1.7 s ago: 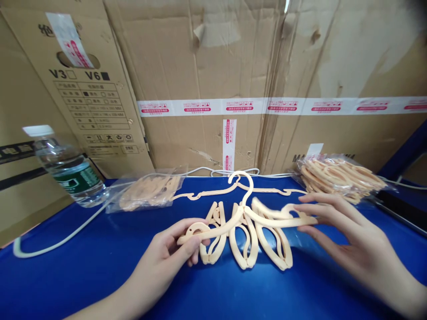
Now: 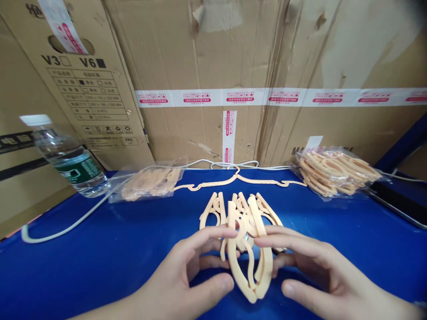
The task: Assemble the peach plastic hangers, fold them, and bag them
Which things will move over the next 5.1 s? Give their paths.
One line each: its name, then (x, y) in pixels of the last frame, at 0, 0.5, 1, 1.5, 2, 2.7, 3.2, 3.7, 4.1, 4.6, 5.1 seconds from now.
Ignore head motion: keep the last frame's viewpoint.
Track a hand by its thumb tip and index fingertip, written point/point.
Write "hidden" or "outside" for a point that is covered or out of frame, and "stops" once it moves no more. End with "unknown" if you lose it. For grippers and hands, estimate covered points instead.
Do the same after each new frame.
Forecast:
peach folding hanger: (249, 249) (244, 254) (257, 242) (282, 212) (299, 222) (294, 217) (288, 211) (280, 201) (279, 200) (280, 205) (281, 207)
peach folding hanger: (268, 213) (268, 213) (268, 213) (268, 213) (268, 213) (268, 213) (266, 216) (257, 204) (255, 204) (258, 211) (258, 211)
peach folding hanger: (241, 209) (241, 209) (241, 209) (241, 209) (241, 209) (241, 209) (242, 218) (234, 206) (234, 207) (233, 210) (233, 210)
peach folding hanger: (213, 213) (213, 213) (213, 213) (213, 213) (213, 213) (213, 213) (212, 213) (208, 201) (208, 201) (208, 205) (211, 203)
left hand: (236, 279)/(242, 236) (236, 292)/(242, 237) (230, 292)/(237, 236) (229, 299)/(235, 246) (215, 278)/(240, 264) (224, 290)/(241, 256) (238, 307)/(242, 241) (222, 264)/(235, 226) (223, 268)/(235, 226) (216, 264)/(231, 224) (213, 258)/(231, 224)
right hand: (284, 289)/(260, 244) (287, 309)/(257, 253) (289, 286)/(264, 233) (297, 223)/(277, 198) (298, 235)/(283, 209) (294, 237)/(278, 198) (275, 290)/(252, 227) (261, 262)/(244, 214) (261, 261)/(244, 214) (275, 248)/(256, 205) (306, 263)/(276, 213)

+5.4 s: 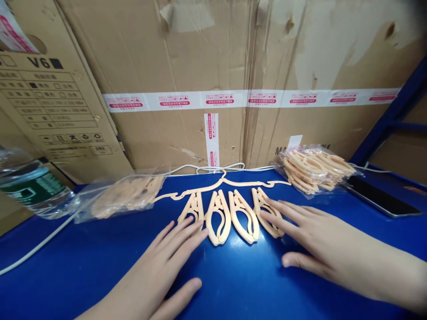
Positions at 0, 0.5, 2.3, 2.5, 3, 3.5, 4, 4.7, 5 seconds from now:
peach folding hanger: (267, 212) (267, 212) (270, 220) stops
peach folding hanger: (223, 180) (223, 180) (238, 175) (231, 184) (208, 204) (213, 204) (209, 204) (219, 232) (227, 280)
left hand: (194, 274)/(211, 232) (177, 234)/(185, 209) (164, 214)/(169, 198) (158, 207)/(157, 189) (175, 243)/(158, 190) (179, 239)/(183, 230) (181, 236)/(183, 231) (176, 230)/(172, 213) (203, 262)/(200, 262)
right hand: (279, 257)/(259, 213) (275, 199)/(264, 184) (307, 193)/(308, 188) (299, 198)/(297, 196) (276, 222)/(270, 221) (288, 213)/(262, 206) (290, 222)/(258, 208) (269, 212)/(261, 204) (259, 237)/(273, 234)

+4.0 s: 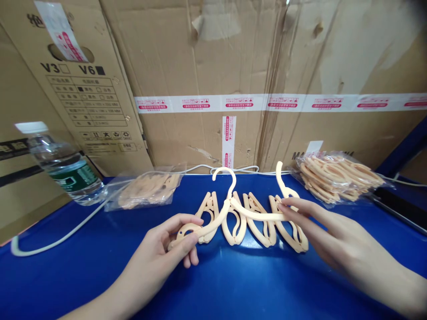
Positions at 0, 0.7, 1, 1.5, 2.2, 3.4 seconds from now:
peach folding hanger: (230, 204) (239, 231) (250, 278) (235, 261) (241, 259) (318, 224)
left hand: (203, 231)/(202, 227) (198, 225)/(192, 209) (224, 258)/(220, 258) (216, 256)/(208, 259) (228, 277)/(236, 250) unknown
right hand: (311, 228)/(279, 212) (291, 217)/(280, 208) (281, 240)/(294, 239) (279, 311)/(254, 261) outside/(256, 267) (339, 250)/(306, 216)

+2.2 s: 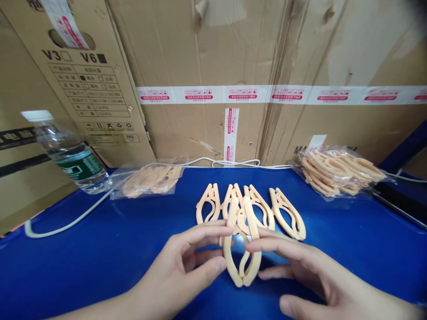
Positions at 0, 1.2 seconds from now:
peach folding hanger: (242, 242) (314, 213)
right hand: (282, 301)/(256, 251) (335, 239)/(305, 207)

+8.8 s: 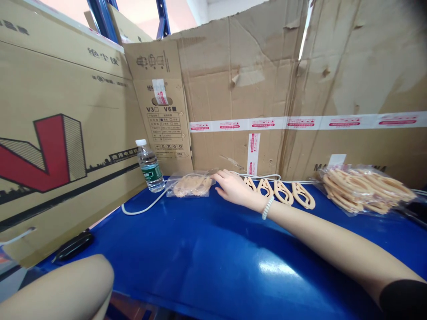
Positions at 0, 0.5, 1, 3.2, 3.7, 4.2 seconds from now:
peach folding hanger: (304, 196) (304, 196) (304, 196) hidden (291, 245) (285, 225)
clear plastic bag: (197, 180) (203, 170) (292, 233) (273, 242) (272, 241) (266, 237)
right hand: (218, 187)/(212, 183) (224, 163)/(223, 170) (261, 265)/(261, 262) unknown

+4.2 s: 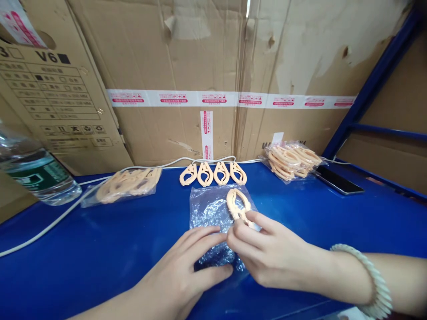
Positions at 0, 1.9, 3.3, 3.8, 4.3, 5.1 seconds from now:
peach folding hanger: (238, 173) (246, 270) (200, 214) stops
peach folding hanger: (222, 173) (222, 173) (223, 175) (256, 178) (258, 268) (234, 199)
clear plastic bag: (222, 227) (234, 244) (233, 245) (233, 244) (233, 245) (233, 236)
left hand: (214, 270)/(234, 269) (205, 271)/(228, 253) (204, 265)/(226, 254) (207, 262)/(224, 261) (199, 256)/(222, 244) (201, 255)/(219, 256)
right hand: (234, 253)/(237, 250) (259, 316)/(248, 307) (233, 172)/(219, 170) (274, 177)/(264, 176) (272, 295)/(263, 306) (219, 174)/(201, 172)

